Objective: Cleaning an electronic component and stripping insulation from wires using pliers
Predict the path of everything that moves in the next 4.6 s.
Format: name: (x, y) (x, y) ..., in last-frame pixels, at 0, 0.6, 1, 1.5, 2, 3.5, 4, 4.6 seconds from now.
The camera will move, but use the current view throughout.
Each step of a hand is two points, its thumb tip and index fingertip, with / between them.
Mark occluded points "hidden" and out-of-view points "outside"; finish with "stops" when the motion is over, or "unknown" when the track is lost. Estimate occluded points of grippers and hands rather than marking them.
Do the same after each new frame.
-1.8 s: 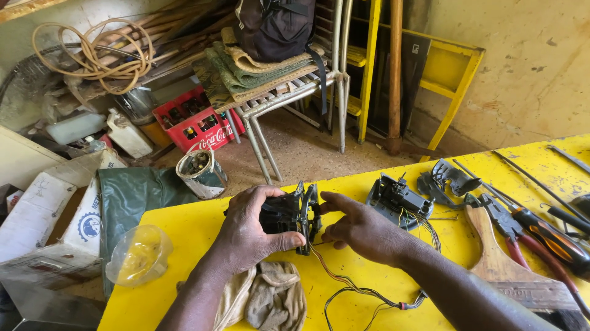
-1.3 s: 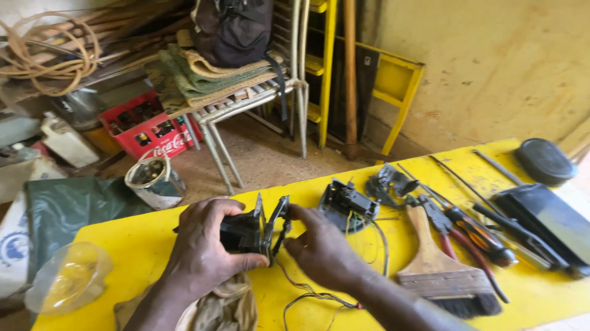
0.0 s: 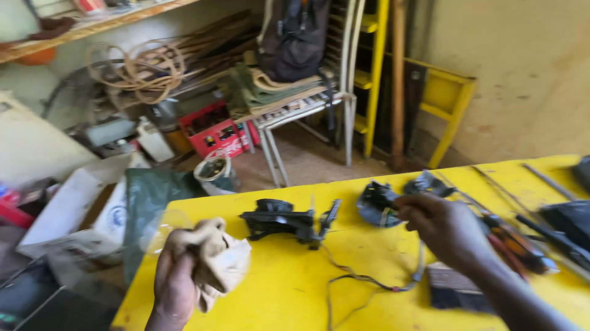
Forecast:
beige cloth rag: (214, 257) (239, 253) (222, 277) (237, 264) stops
clear plastic cup: (166, 232) (166, 232) (166, 232) (166, 232) (199, 237) stops
left hand: (198, 249)/(206, 241) (236, 253)/(229, 240) (305, 253)/(284, 252) (140, 229)/(134, 246) (175, 239)/(178, 237) (181, 246)/(183, 245) (175, 227)/(184, 226) (311, 264)/(316, 261)
right hand: (406, 212)/(396, 205) (434, 211)/(427, 200) (406, 254)/(401, 243) (401, 244)/(394, 234) (368, 245)/(363, 237) (365, 239)/(359, 235) (363, 230)/(358, 228) (334, 268)/(331, 257)

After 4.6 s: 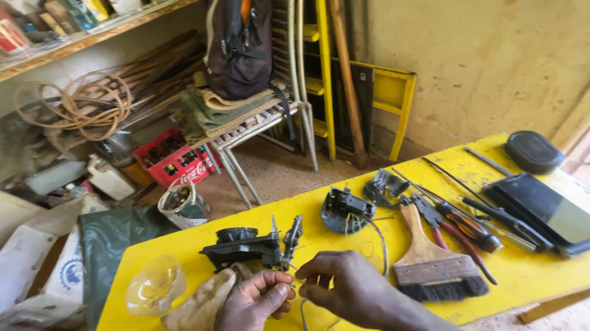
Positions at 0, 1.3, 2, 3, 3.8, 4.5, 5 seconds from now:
black electronic component with hinged bracket and wires: (249, 249) (253, 243) (260, 243) (261, 243) (257, 241) (249, 250) (246, 249)
red-handled pliers: (440, 223) (440, 223) (440, 223) (440, 223) (436, 219) (433, 216) (429, 216)
left hand: (283, 287)/(288, 282) (275, 257)/(276, 249) (285, 260)/(288, 256) (287, 262)/(290, 257) (291, 263)/(290, 257) stops
right hand: (303, 289)/(299, 278) (318, 259)/(305, 256) (331, 251)/(320, 249) (328, 257)/(320, 255) (417, 214)/(411, 213) (440, 228)/(453, 241) (432, 234)/(446, 229)

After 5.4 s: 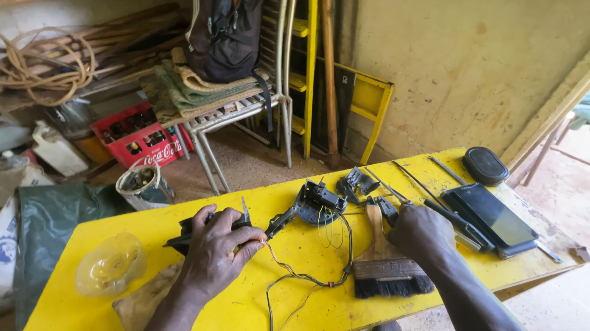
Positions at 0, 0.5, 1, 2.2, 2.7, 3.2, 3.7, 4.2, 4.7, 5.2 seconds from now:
black electronic component with hinged bracket and wires: (221, 228) (233, 225) (181, 273) outside outside outside outside (194, 327) (203, 323) (205, 319)
red-handled pliers: (391, 213) (397, 193) (408, 180) outside outside outside outside outside outside (297, 315)
left hand: (263, 244)/(263, 237) (263, 239)/(262, 231) (218, 287)/(217, 274) outside outside outside outside/(229, 327) (231, 321)/(228, 311) (227, 316)/(229, 306) (231, 326)/(226, 317)
right hand: (401, 229)/(402, 232) (395, 214)/(400, 201) (403, 195)/(409, 175) outside/(280, 325) outside outside (323, 313)/outside outside/(298, 312) outside/(291, 322) outside/(277, 330)

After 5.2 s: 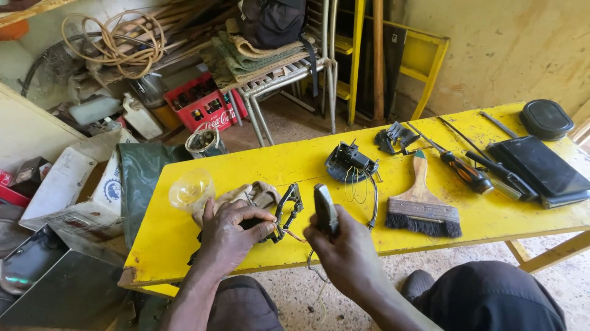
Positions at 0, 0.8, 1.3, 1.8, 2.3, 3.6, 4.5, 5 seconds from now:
black electronic component with hinged bracket and wires: (258, 221) (243, 227) (257, 223) (257, 222) (257, 222) (237, 228) (233, 231) (230, 230)
red-handled pliers: (326, 213) (295, 197) (322, 203) (338, 229) (339, 214) (341, 209) (310, 231) (315, 218)
right hand: (306, 232)/(311, 230) (278, 219)/(283, 210) (302, 210)/(304, 202) (330, 233)/(322, 235) (338, 223)/(325, 210) (340, 237)/(339, 194) (329, 262)/(315, 221) (330, 241)/(324, 210)

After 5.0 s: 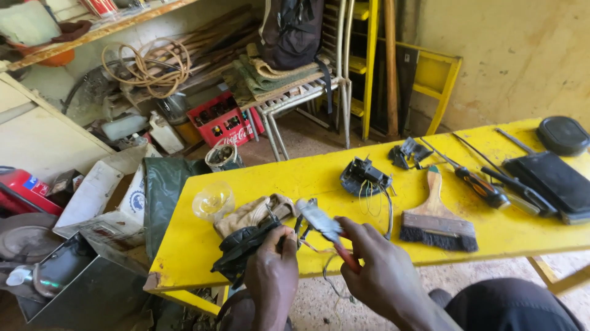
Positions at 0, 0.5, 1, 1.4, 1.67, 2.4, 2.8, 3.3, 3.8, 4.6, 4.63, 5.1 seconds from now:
black electronic component with hinged bracket and wires: (251, 244) (249, 245) (253, 245) (251, 238) (247, 239) (244, 239) (241, 240) (243, 238) (243, 240) stops
red-handled pliers: (332, 234) (328, 241) (335, 234) (326, 228) (320, 229) (314, 236) (313, 237) (324, 226) (317, 236) (320, 219) (321, 216) (320, 231)
left hand: (288, 238)/(293, 234) (289, 234)/(291, 231) (291, 233)/(297, 229) (290, 230)/(291, 225) (285, 230)/(285, 223) (285, 227)/(284, 223) (284, 227)/(285, 225) (283, 227)/(281, 222) (284, 226)/(283, 219) (278, 224)/(278, 218) stops
right hand: (347, 257)/(340, 227) (336, 259)/(339, 230) (345, 261)/(342, 237) (333, 259)/(328, 238) (327, 259)/(322, 245) (331, 268)/(322, 228) (333, 256)/(323, 221) (344, 255)/(332, 220) (333, 256)/(330, 233) (330, 238)/(329, 209) (331, 235)/(330, 206) (337, 249)/(331, 220)

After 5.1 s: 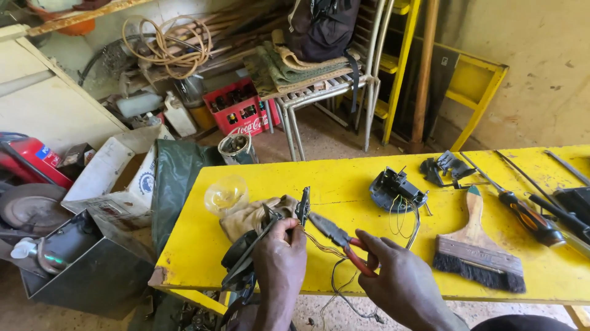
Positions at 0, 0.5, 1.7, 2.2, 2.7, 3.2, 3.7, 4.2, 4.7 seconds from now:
black electronic component with hinged bracket and wires: (254, 244) (257, 234) (274, 224) (274, 224) (277, 224) (278, 225) (281, 225) (279, 223) (282, 227)
red-handled pliers: (343, 241) (353, 216) (326, 228) (324, 230) (328, 223) (356, 230) (337, 242) (362, 222) (343, 242)
left hand: (299, 228)/(297, 221) (296, 227)/(299, 221) (300, 237)/(261, 228) stops
right hand: (360, 264)/(356, 230) (364, 253)/(365, 214) (341, 263)/(344, 240) (339, 267)/(340, 237) (343, 261)/(341, 229) (348, 249)/(359, 227) (350, 262)/(349, 240) (350, 245)/(359, 216) (355, 259)/(355, 239)

